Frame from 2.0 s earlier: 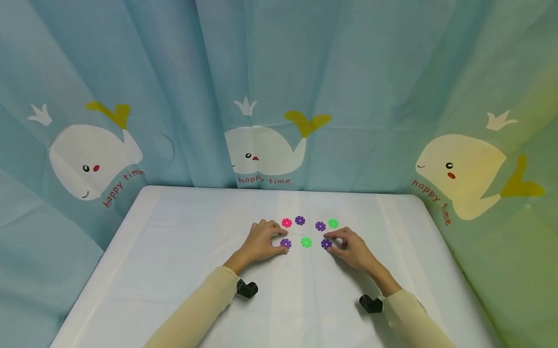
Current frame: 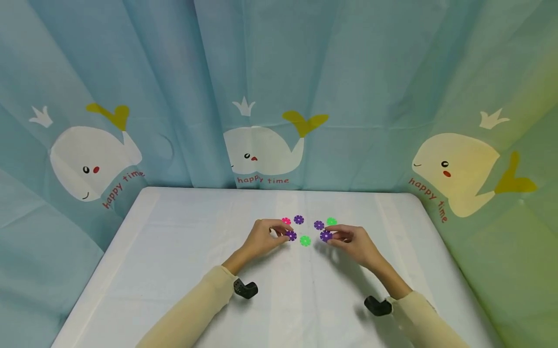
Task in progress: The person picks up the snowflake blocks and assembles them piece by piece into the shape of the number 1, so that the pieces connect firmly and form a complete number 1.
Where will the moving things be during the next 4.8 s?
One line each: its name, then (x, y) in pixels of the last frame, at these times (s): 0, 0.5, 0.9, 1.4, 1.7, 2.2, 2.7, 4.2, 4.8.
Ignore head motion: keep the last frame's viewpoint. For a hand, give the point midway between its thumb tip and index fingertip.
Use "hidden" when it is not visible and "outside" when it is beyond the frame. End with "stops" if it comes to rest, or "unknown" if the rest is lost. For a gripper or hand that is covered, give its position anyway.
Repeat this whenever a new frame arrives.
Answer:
purple snowflake block: (291, 236) (289, 235) (285, 235) (284, 236) (283, 237) (284, 240) (283, 243) (274, 239) (269, 237)
purple snowflake block: (325, 235) (313, 234) (300, 235) (292, 236) (291, 238) (291, 240) (289, 243) (283, 239) (277, 237)
left hand: (302, 235) (300, 234) (295, 234) (293, 235) (293, 236) (293, 240) (292, 243) (285, 240) (279, 238)
right hand: (338, 237) (324, 236) (311, 236) (304, 237) (302, 239) (301, 241) (299, 244) (308, 240) (338, 224)

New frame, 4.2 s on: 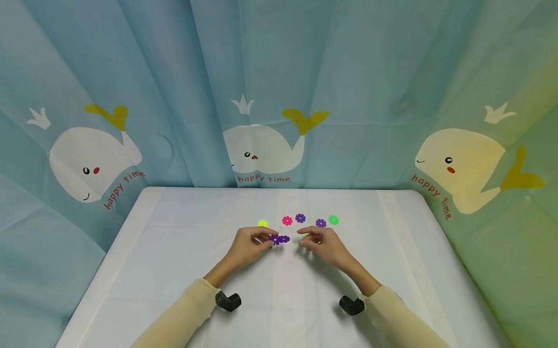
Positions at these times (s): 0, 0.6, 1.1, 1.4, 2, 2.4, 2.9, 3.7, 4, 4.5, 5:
green snowflake block: (333, 220) (333, 220) (333, 220) (333, 220) (334, 220) (336, 223) (334, 223) (311, 229) (299, 231) (294, 234) (292, 236)
right hand: (310, 239) (340, 222) (345, 218) (344, 220) (345, 221) (348, 222) (347, 225) (322, 230) (311, 232) (305, 234) (302, 238)

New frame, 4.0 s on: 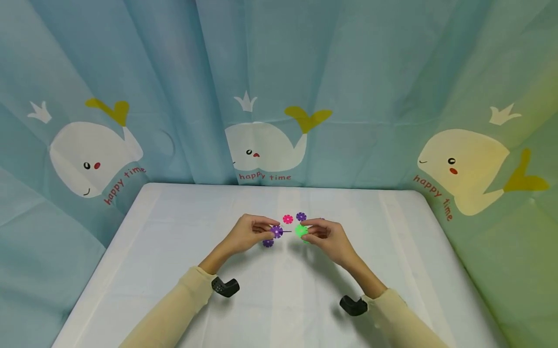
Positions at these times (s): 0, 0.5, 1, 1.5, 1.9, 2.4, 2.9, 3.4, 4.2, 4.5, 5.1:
purple snowflake block: (276, 231) (276, 233) (276, 235) (275, 236) (274, 237) (274, 238) (269, 238) (266, 240) (257, 238) (255, 238) (252, 238)
purple snowflake block: (286, 231) (286, 233) (284, 236) (284, 236) (283, 237) (283, 238) (278, 238) (274, 240) (266, 239) (263, 238) (261, 237)
green snowflake block: (301, 230) (296, 233) (294, 236) (293, 236) (292, 237) (292, 239) (287, 239) (283, 240) (275, 239) (272, 238) (269, 237)
left hand: (288, 230) (288, 232) (287, 234) (287, 235) (285, 235) (286, 238) (295, 239) (294, 243) (285, 241) (282, 241) (279, 239)
right hand: (313, 231) (307, 233) (303, 237) (303, 238) (303, 237) (304, 239) (301, 240) (297, 242) (308, 240) (318, 238) (320, 237)

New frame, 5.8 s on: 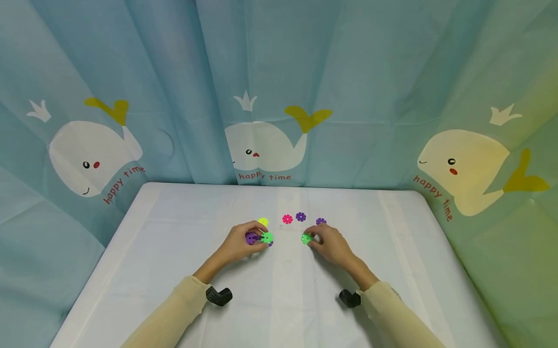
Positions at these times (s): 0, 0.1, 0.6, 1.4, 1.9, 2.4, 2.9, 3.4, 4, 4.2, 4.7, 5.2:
purple snowflake block: (250, 238) (250, 239) (251, 239) (257, 235) (259, 234) stops
purple snowflake block: (259, 238) (259, 238) (259, 239) (265, 235) (268, 234) stops
green snowflake block: (268, 237) (267, 238) (268, 239) (274, 235) (276, 235) stops
green snowflake block: (306, 239) (306, 239) (308, 240) (308, 234) (305, 231) (293, 234) (290, 236) stops
left hand: (278, 240) (278, 240) (278, 240) (285, 238) (288, 237) (289, 237) (290, 237) (290, 237) (291, 240) (292, 240) (291, 240) (293, 236)
right hand: (318, 239) (317, 240) (317, 241) (320, 234) (317, 233) (305, 236) stops

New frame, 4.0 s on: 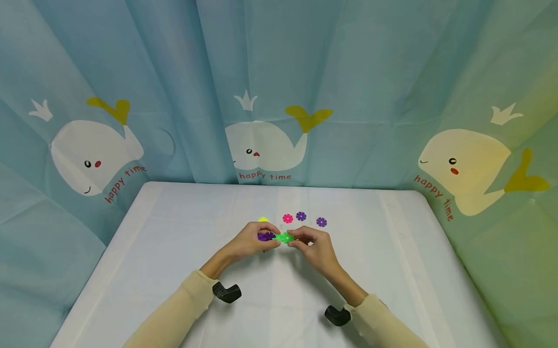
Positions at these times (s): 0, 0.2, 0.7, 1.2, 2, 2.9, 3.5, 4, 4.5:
purple snowflake block: (262, 236) (263, 236) (262, 234) (262, 236) hidden (246, 239) (234, 238) stops
green snowflake block: (279, 237) (279, 237) (279, 235) (278, 238) (277, 243) (256, 237) (243, 236) stops
green snowflake block: (287, 238) (287, 237) (287, 235) (287, 237) (286, 243) (263, 237) (250, 234) stops
left hand: (291, 240) (292, 240) (291, 239) (293, 235) (296, 244) (274, 239) (261, 237) stops
right hand: (299, 240) (300, 240) (300, 236) (302, 238) (300, 243) (309, 237) (286, 238) (277, 242) (278, 243)

